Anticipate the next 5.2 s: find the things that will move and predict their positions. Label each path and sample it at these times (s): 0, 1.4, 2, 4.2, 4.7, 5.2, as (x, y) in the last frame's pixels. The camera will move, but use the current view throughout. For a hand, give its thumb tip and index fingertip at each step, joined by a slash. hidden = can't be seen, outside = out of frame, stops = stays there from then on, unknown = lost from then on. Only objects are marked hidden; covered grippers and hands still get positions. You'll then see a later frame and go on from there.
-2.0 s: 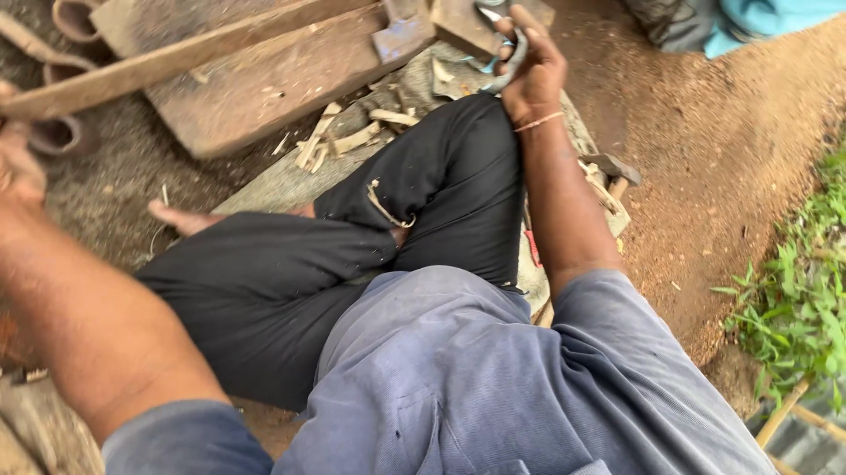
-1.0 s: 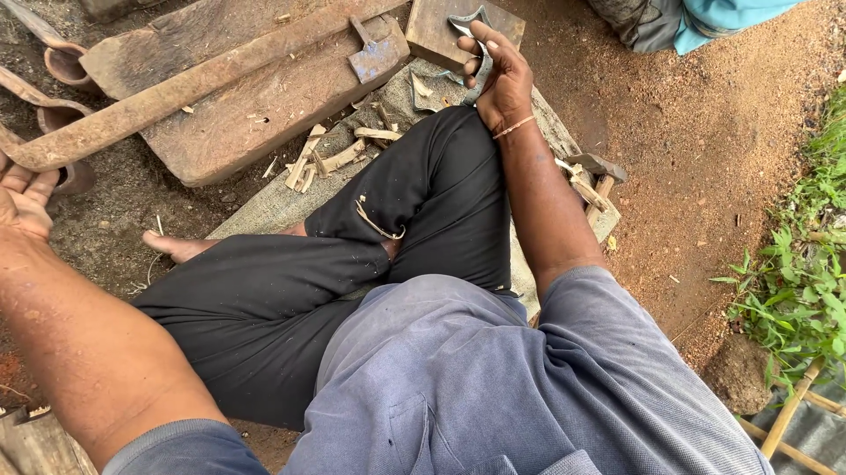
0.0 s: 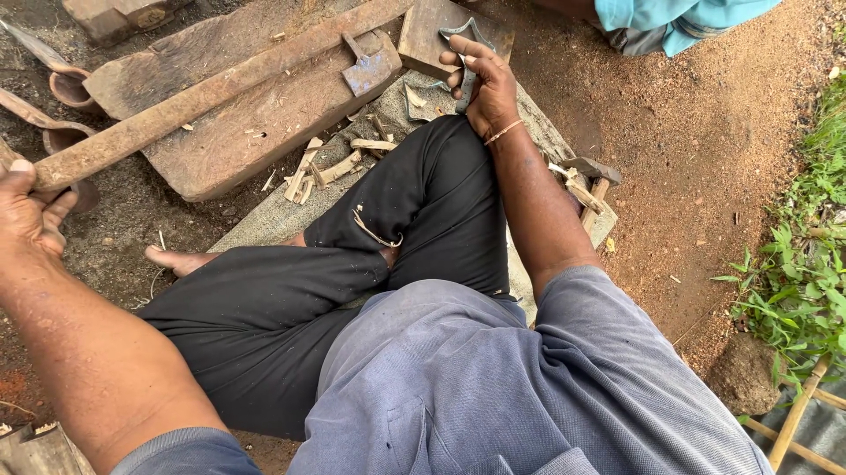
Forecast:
long rusty metal bar with bent ends: (238, 79) (228, 82) (226, 83) (180, 124) (183, 126) (171, 128)
blue and white measuring tape: (467, 73) (460, 75) (456, 76) hidden hidden (418, 100)
left hand: (23, 167)/(30, 169) (31, 179)/(34, 175) (26, 183)/(23, 175) (21, 198)/(1, 185) (17, 216)/outside outside

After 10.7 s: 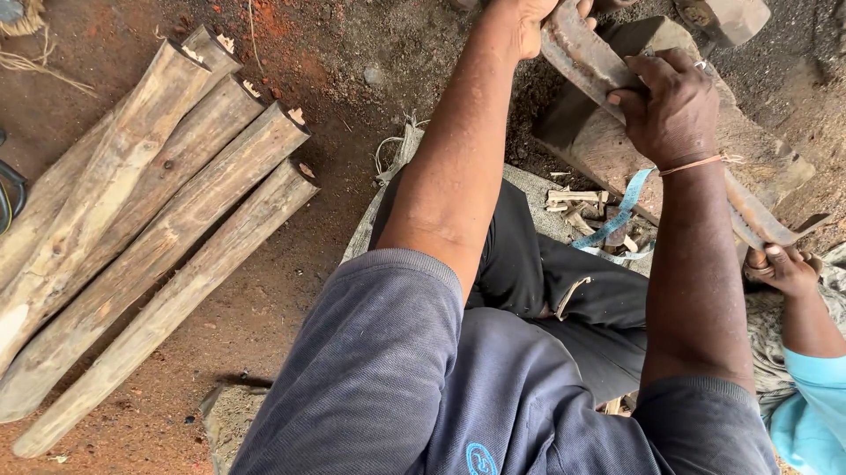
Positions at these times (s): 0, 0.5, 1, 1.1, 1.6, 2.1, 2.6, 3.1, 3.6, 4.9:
long rusty metal bar with bent ends: (648, 108) (677, 182) (562, 155) (565, 151) (582, 156) (585, 156) (604, 164) (614, 169) (664, 144) (664, 144)
second long rusty metal bar with bent ends: (621, 112) (684, 205) (557, 163) (556, 161) (571, 167) (574, 166) (592, 173) (602, 181) (651, 155) (651, 155)
blue and white measuring tape: (627, 208) (619, 244) (589, 284) (586, 281) (577, 274) (580, 270) (582, 266) (580, 276) (571, 277) (679, 257)
right hand: (608, 98)/(632, 65) (611, 153)/(628, 148) (619, 278)/(626, 270) (617, 274)/(623, 267) (590, 260)/(590, 253) (593, 261)/(593, 254) (597, 260)/(596, 253) (598, 266)/(593, 258) (590, 269)/(585, 261) (450, 202)/(449, 176)

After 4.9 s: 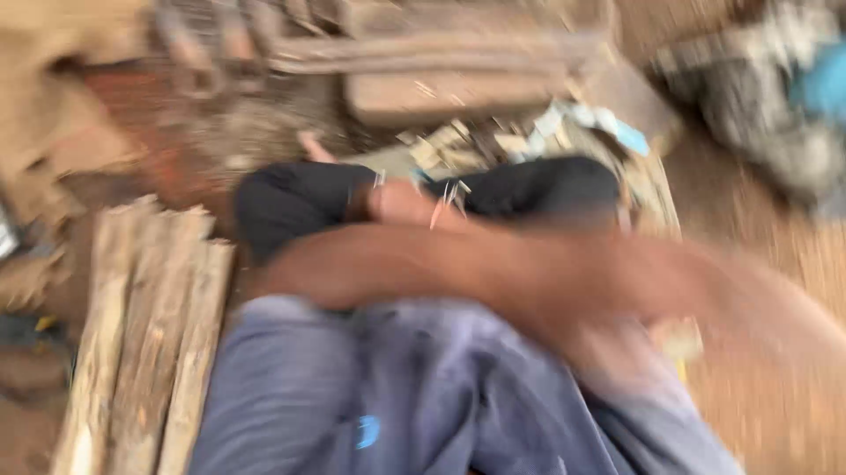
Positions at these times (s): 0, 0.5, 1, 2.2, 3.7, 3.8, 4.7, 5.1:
blue and white measuring tape: (549, 125) (567, 151) (582, 170) (560, 189) (574, 155) (573, 156) (605, 157) (605, 157)
pale wood chip: hidden hidden hidden (406, 119) (485, 191) (493, 194) (501, 196) (505, 197)
left hand: (615, 218)/(643, 159) (339, 121)/(327, 82) (348, 123)/(349, 86) (410, 127)/(403, 115) (469, 197)/(488, 185) (473, 200)/(492, 186) (479, 189)/(484, 175) (465, 201)/(473, 178)

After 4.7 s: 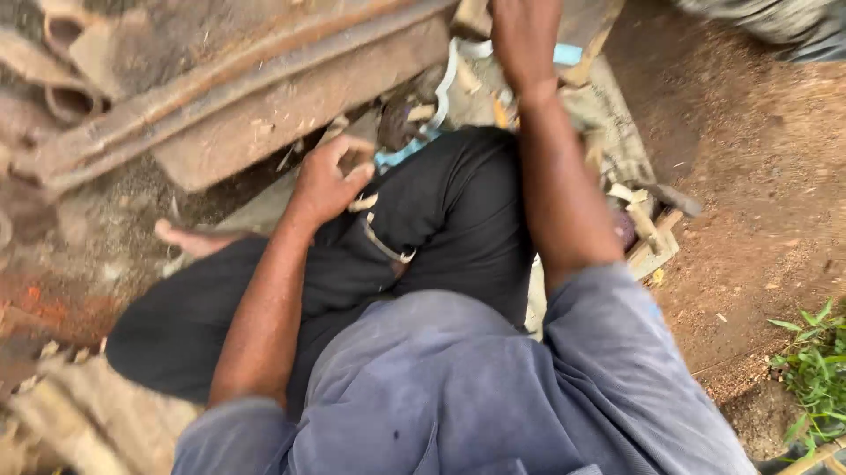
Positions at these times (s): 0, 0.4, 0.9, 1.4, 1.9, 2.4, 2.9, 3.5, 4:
left hand: (367, 169)/(365, 149) (354, 198)/(350, 165) (347, 192)/(341, 161) (344, 192)/(334, 158) (342, 190)/(331, 158) (343, 192)/(331, 158) (343, 193)/(331, 162) (339, 196)/(332, 165) (335, 207)/(332, 176)

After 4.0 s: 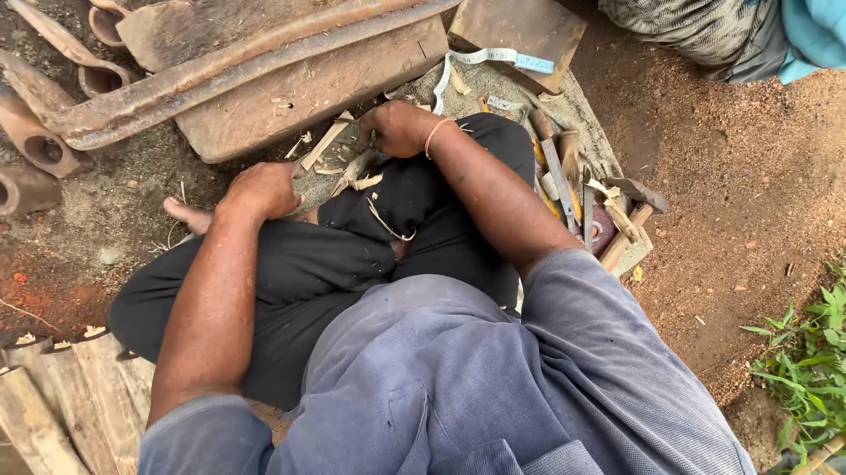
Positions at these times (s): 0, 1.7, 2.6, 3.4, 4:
long rusty metal bar with bent ends: (251, 47) hidden (296, 54) (306, 36) (300, 38)
second long rusty metal bar with bent ends: (259, 67) hidden (319, 60) (321, 53) (314, 52)

